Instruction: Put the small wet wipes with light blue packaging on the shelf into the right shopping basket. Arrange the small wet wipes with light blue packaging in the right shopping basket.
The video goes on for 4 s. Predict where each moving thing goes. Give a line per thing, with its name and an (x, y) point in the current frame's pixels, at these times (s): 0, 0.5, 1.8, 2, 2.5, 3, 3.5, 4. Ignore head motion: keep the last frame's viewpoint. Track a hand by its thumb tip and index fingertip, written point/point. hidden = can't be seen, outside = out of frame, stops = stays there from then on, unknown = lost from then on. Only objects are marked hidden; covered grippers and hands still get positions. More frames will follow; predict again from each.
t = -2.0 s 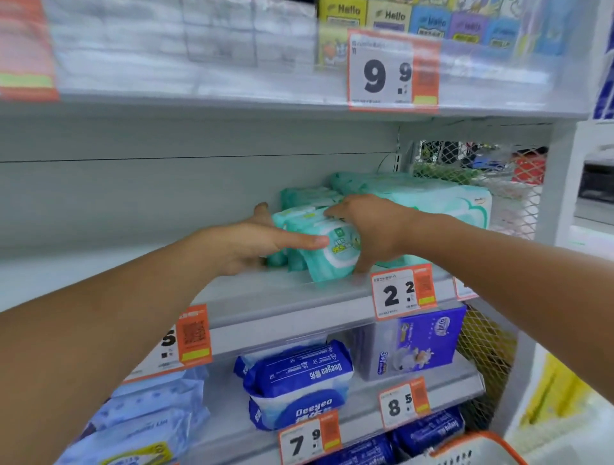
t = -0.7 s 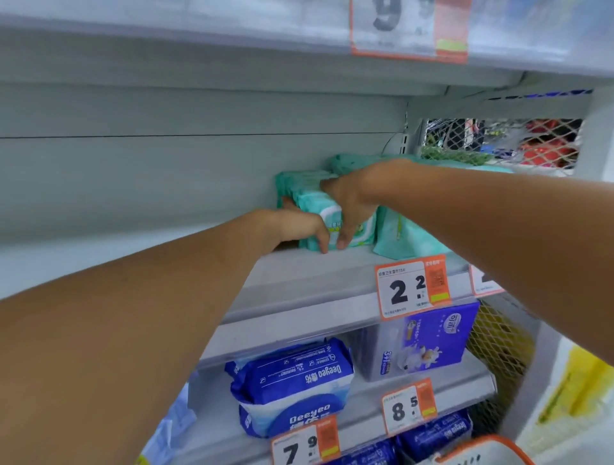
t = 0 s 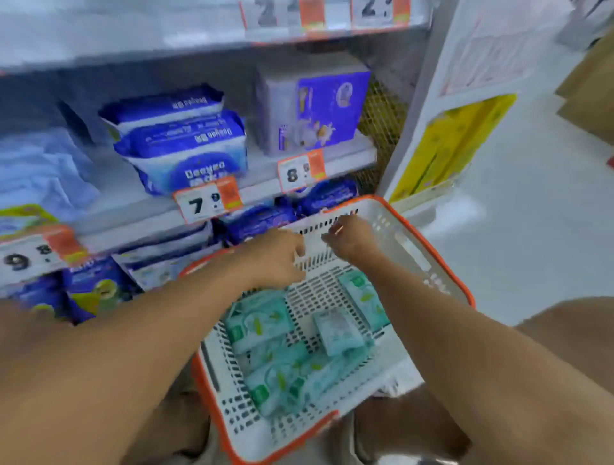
bunch of small light blue wet wipes: (257, 321) (264, 314) (272, 305) (277, 310) (298, 303) (301, 309) (287, 305) (284, 299)
left hand: (308, 266)/(303, 252) (296, 310)/(282, 322) (269, 292)/(276, 299) (273, 296)/(283, 302) (287, 319)/(298, 301) (293, 286)/(294, 290) (304, 308)/(279, 292) (302, 298)/(283, 288)
right hand: (325, 226)/(333, 232) (318, 348)/(336, 336) (313, 290)/(307, 278) (305, 300)/(302, 294) (307, 296)/(308, 279) (317, 314)/(305, 310) (314, 309)/(312, 304) (340, 328)/(337, 317)

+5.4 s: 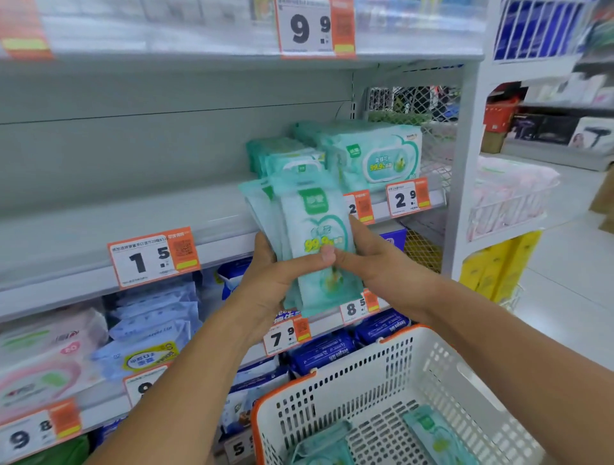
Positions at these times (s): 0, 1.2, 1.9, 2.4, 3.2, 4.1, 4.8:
bunch of small light blue wet wipes: (312, 240) (244, 155) (231, 146) (237, 146) hidden hidden (235, 156)
bunch of small light blue wet wipes: outside outside outside outside outside (343, 446) (336, 368)
left hand: (342, 267)/(304, 230) (254, 169)/(236, 143) (231, 158)/(208, 133) (229, 148)/(218, 140) outside (351, 451)/(342, 447) (344, 361)/(337, 352)
right hand: (322, 246)/(312, 214) (240, 161)/(246, 144) (230, 137)/(248, 139) (235, 138)/(247, 143) outside (424, 459)/(444, 442) (337, 372)/(330, 355)

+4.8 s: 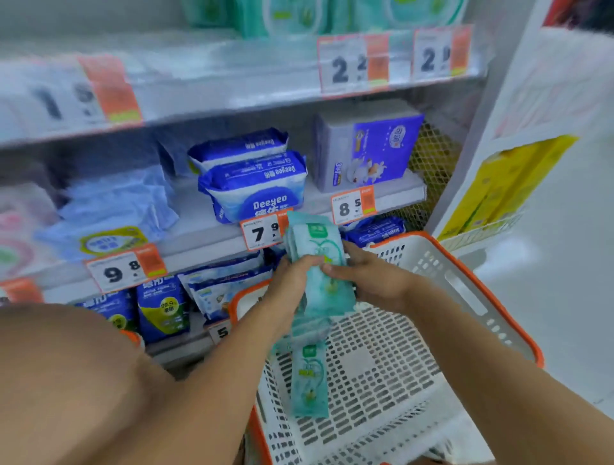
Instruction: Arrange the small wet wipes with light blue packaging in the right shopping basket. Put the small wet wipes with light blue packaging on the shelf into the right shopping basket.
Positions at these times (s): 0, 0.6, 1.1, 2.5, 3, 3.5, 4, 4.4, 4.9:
bunch of small light blue wet wipes: (321, 266) outside outside hidden hidden hidden hidden hidden hidden
bunch of small light blue wet wipes: (302, 336) (302, 336) (302, 336) (302, 336) (300, 346) (302, 352) (289, 352) (317, 345) (297, 360)
left hand: (331, 258)/(324, 250) (167, 46)/(163, 49) (161, 48)/(164, 37) (306, 301)/(293, 292) (299, 308)/(297, 332) (295, 352)/(291, 341) (277, 340)/(257, 323) (319, 332)/(313, 334) (308, 355)/(287, 357)
right hand: (322, 268)/(316, 252) outside outside (318, 325)/(323, 313) (307, 369)/(315, 359) (309, 400)/(319, 376) (337, 378)/(338, 378) (325, 314)/(327, 332) (333, 349)/(339, 340)

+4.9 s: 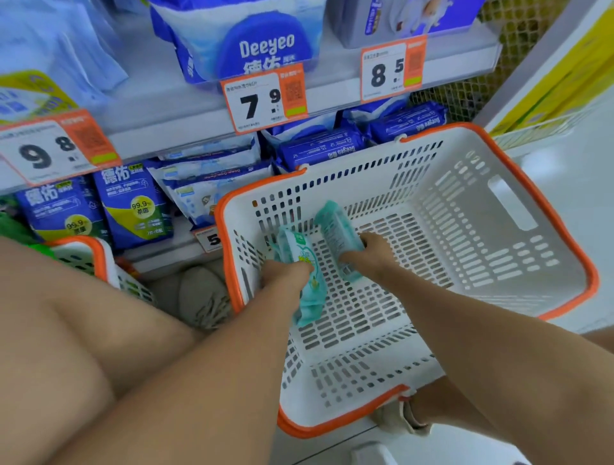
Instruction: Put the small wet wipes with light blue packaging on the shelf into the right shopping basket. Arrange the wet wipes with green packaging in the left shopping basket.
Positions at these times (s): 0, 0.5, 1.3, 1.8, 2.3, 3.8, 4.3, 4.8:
bunch of small light blue wet wipes: (302, 273) (378, 151) hidden outside outside outside stops
white shopping basket with orange rim: (389, 273) (389, 273) (389, 273) (389, 273) (389, 273) (389, 273) (389, 273) (426, 288)
left hand: (314, 267)/(290, 267) (360, 91)/(357, 122) unknown
right hand: (342, 261)/(348, 251) (403, 153)/(422, 148) unknown

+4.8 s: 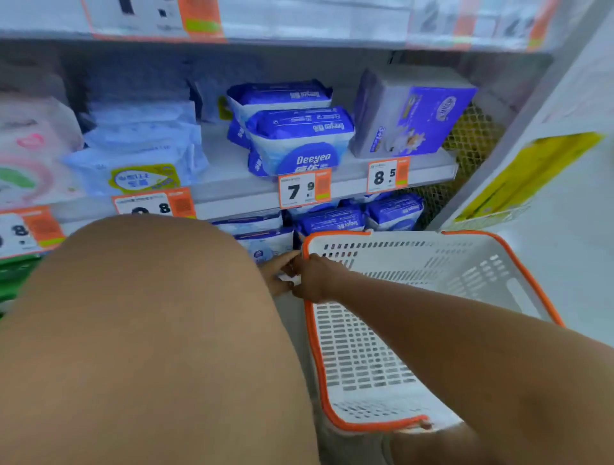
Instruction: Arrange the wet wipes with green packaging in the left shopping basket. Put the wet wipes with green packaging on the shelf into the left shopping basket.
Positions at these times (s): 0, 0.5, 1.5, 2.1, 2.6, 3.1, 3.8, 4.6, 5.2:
white shopping basket with orange rim: (422, 326) (548, 322) (548, 322) (548, 322) (548, 322) (548, 322) (548, 322) hidden hidden
white orange-rimmed basket of green packs: hidden hidden outside outside (142, 458) (140, 413) stops
large lime green wet wipes pack: hidden hidden outside outside outside (243, 409) (125, 247) outside outside
left hand: (293, 285)/(301, 254) (285, 245)/(293, 224) (101, 456)/(81, 461) outside (219, 367)/(174, 322) (235, 443)/(193, 345) outside outside outside
right hand: (296, 288)/(298, 269) (316, 242)/(323, 235) (158, 397)/(178, 396) (217, 383)/(221, 387) (321, 392)/(335, 375) (302, 413)/(322, 379) (210, 196)/(237, 175) outside outside

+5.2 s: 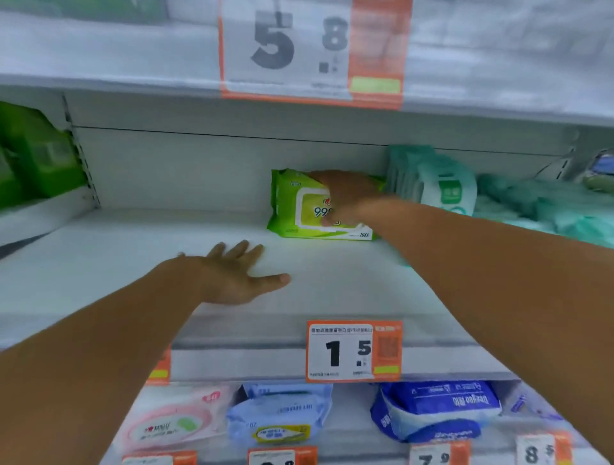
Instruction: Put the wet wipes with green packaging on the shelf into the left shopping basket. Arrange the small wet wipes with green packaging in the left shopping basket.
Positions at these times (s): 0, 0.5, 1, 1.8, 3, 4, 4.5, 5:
large lime green wet wipes pack: (324, 205) (327, 199) hidden hidden hidden (341, 201) stops
bunch of small dark green wet wipes: outside outside outside outside outside outside outside (47, 190)
left hand: (287, 277)/(263, 247) (286, 272)/(262, 251) outside outside outside outside (43, 362)/(62, 366) (42, 289)/(67, 263)
right hand: (321, 225)/(311, 173) (329, 212)/(330, 170) outside outside outside outside outside (48, 203)/(91, 176)

